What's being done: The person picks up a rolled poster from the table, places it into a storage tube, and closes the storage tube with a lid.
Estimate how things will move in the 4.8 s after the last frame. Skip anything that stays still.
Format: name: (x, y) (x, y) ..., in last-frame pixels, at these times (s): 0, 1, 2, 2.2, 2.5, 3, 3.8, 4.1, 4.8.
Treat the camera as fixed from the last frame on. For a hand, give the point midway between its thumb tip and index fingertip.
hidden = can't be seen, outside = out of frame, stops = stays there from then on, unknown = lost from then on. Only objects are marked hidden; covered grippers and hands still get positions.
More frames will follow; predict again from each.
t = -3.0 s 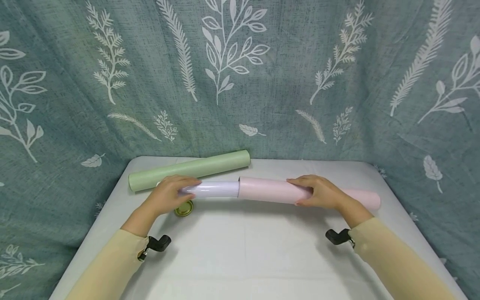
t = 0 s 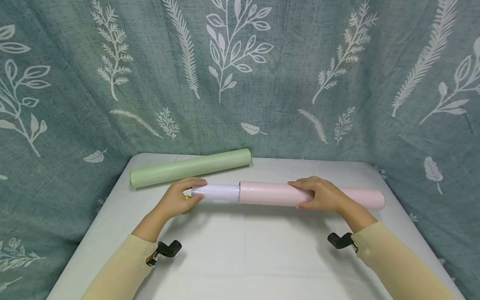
rolled white poster: (217, 193) (226, 195) (229, 195) (230, 194) (232, 195) (233, 197) hidden hidden hidden
left hand: (213, 188) (231, 192) (227, 191) (230, 191) (234, 192) (238, 194) (234, 195) (221, 194) (197, 195)

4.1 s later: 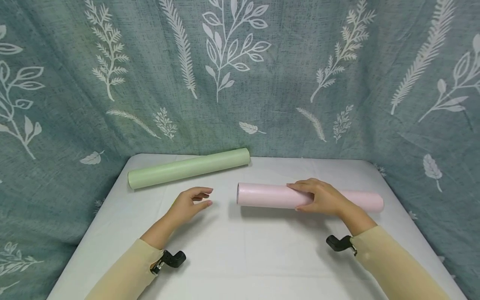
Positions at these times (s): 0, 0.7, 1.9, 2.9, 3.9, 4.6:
gold metal lid: (181, 204) (183, 205) (183, 205) (190, 203) (213, 197) (229, 197)
left hand: (219, 195) (196, 195) (194, 202) (201, 202) (221, 195) (236, 196)

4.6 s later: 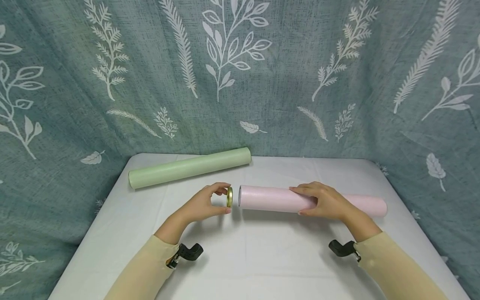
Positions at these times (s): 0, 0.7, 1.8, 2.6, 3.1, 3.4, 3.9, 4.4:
pink storage tube: (313, 202) (312, 203) (306, 203) (308, 202) (308, 202) (308, 201) (309, 198) (317, 191)
gold metal lid: (229, 197) (237, 198) (234, 198) (236, 194) (235, 195) (235, 195) (237, 195) (246, 188)
left hand: (237, 195) (243, 196) (241, 196) (244, 192) (244, 192) (244, 193) (243, 194) (226, 194)
right hand: (298, 200) (297, 201) (293, 202) (294, 200) (293, 200) (293, 199) (296, 198) (303, 191)

